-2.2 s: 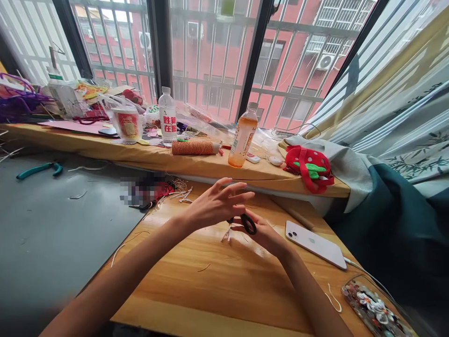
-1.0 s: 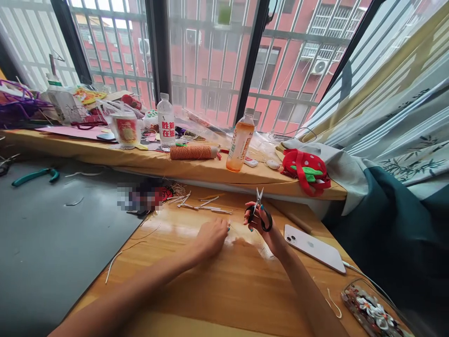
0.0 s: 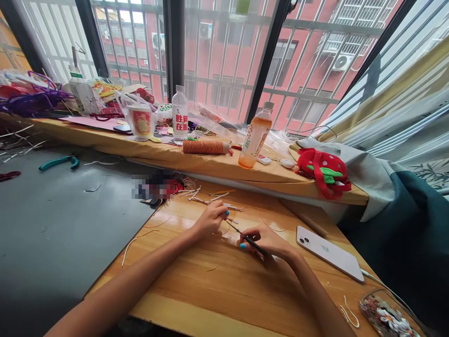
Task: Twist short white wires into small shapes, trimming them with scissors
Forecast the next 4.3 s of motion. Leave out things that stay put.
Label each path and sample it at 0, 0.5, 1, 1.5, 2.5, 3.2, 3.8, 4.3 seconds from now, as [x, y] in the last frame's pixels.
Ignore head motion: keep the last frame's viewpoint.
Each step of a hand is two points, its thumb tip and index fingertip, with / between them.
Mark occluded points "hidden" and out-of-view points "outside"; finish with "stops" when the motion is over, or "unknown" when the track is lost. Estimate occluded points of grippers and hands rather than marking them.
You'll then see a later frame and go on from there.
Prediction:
black-handled scissors: [245, 238] [250, 232] [247, 236] [255, 218] [212, 255] [220, 264] [204, 238] [147, 225]
short white wire bundle: [230, 219] [229, 215] [229, 221] [208, 185] [231, 209] stops
short white wire bundle: [232, 208] [232, 208] [232, 208] [232, 208] hidden [271, 202] [263, 211] [258, 213]
left hand: [227, 213]/[226, 221] [221, 208]/[222, 217] [225, 213]/[222, 222] [204, 188]/[208, 190] [222, 206]/[221, 206] [245, 248]/[249, 228] [219, 263]/[225, 230] [194, 229]/[207, 210]
right hand: [241, 246]/[242, 249] [244, 241]/[244, 241] [241, 243]/[244, 246] [248, 222]/[246, 219] [239, 222]/[237, 206] [270, 207]/[264, 207] [268, 215]/[267, 219] [264, 216]/[263, 220]

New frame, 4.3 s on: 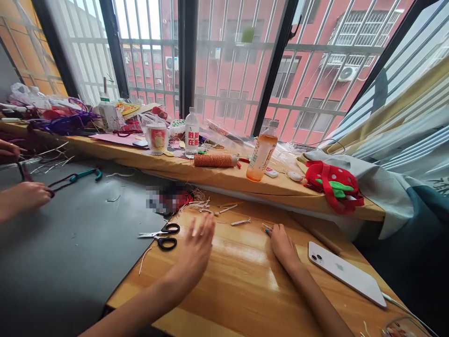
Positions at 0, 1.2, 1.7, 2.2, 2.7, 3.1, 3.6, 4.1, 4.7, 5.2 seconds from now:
short white wire bundle: [267, 227] [264, 219] [264, 217] [249, 224] [230, 243] [227, 252] [239, 241] [244, 233] [236, 247] [241, 242]
left hand: [205, 241]/[217, 222] [235, 230]/[240, 234] [237, 228]/[242, 235] [234, 218]/[242, 224] [240, 225]/[245, 229] [243, 226]/[247, 233] [233, 231]/[247, 223] [241, 236]/[245, 239] [237, 236]/[238, 240] [236, 242]/[239, 245]
right hand: [272, 230]/[272, 234] [260, 227]/[262, 227] [264, 222]/[262, 227] [248, 229]/[243, 229] [232, 247]/[223, 241] [227, 251]/[220, 252] [240, 240]/[239, 252] [249, 234]/[244, 242] [243, 245]/[240, 254] [244, 242]/[239, 250]

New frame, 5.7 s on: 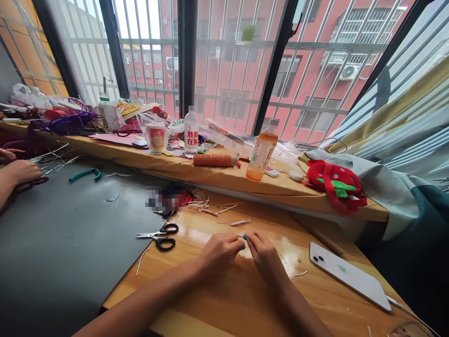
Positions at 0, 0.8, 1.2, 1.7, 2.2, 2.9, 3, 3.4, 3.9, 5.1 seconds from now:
short white wire bundle: [242, 238] [240, 234] [236, 242] [241, 229] [244, 229] [239, 243] [249, 239] [254, 256] [245, 237] [254, 254]
left hand: [241, 245]/[241, 250] [240, 244]/[243, 251] [236, 239]/[237, 247] [231, 225]/[231, 235] [231, 223]/[231, 236] [232, 241]/[236, 245] [233, 235]/[236, 241] [237, 243]/[241, 252] [229, 231]/[234, 238] [235, 248]/[239, 254]
right hand: [247, 237]/[241, 241] [247, 235]/[242, 240] [241, 242]/[237, 248] [249, 229]/[245, 222] [231, 247]/[229, 255] [240, 244]/[237, 254] [237, 244]/[233, 255] [243, 244]/[240, 250] [238, 246]/[233, 252] [254, 238]/[248, 241]

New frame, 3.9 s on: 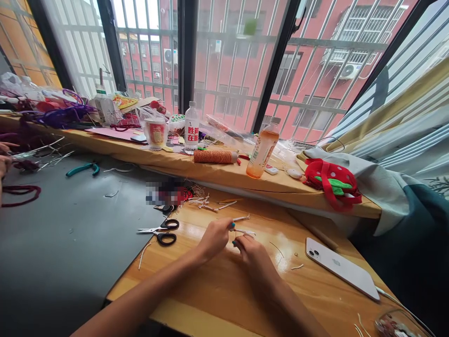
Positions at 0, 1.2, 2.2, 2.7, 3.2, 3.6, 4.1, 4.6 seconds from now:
short white wire bundle: [245, 232] [253, 248] [251, 233] [238, 234] [236, 236] [241, 225] [242, 227] [244, 224]
left hand: [229, 226]/[234, 233] [235, 243]/[239, 248] [238, 225]/[239, 235] [232, 230]/[237, 236] [239, 232]/[237, 238] [242, 224]/[241, 234] [240, 232]/[244, 237] [241, 235]/[241, 229]
right hand: [238, 241]/[233, 246] [254, 233]/[248, 236] [239, 236]/[236, 246] [239, 236]/[233, 240] [244, 238]/[235, 241] [247, 228]/[240, 231] [246, 227]/[240, 226] [247, 227]/[243, 229]

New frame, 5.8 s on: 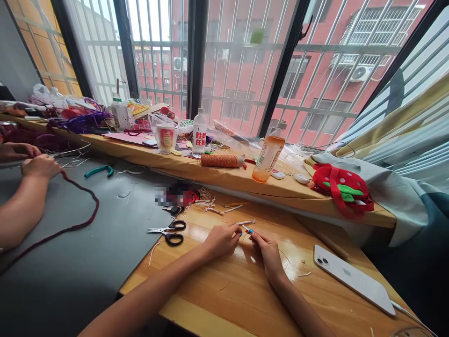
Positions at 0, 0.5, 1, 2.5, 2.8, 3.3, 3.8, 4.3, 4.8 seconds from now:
left hand: [239, 234]/[242, 235] [242, 243]/[251, 233] [247, 238]/[247, 237] [239, 228]/[242, 229] [238, 229]/[242, 224] [242, 231]/[246, 231] stops

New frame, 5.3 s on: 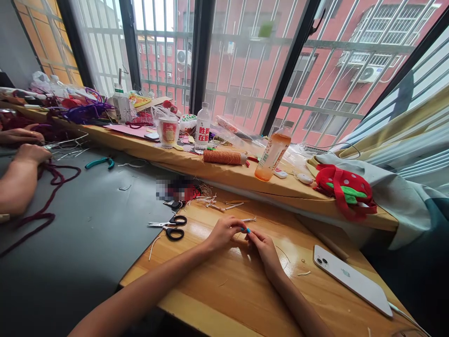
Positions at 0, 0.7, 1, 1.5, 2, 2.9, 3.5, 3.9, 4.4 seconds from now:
short white wire bundle: [246, 230] [242, 228] [244, 228] [244, 231] [245, 231] [249, 237] [249, 241] [247, 239] [248, 233]
left hand: [244, 227]/[248, 229] [241, 226]/[246, 227] [243, 229]/[248, 228] [243, 235]/[248, 227] [242, 236]/[246, 226] [236, 233]/[241, 236] [244, 234]/[241, 236] [241, 230]/[243, 233] [243, 233]/[243, 245]
right hand: [247, 231]/[244, 238] [247, 235]/[243, 230] [250, 236]/[245, 233] [251, 235]/[244, 234] [251, 230]/[249, 232] [252, 230]/[249, 232] [255, 238]/[253, 241] [253, 234]/[247, 236] [252, 233]/[252, 241]

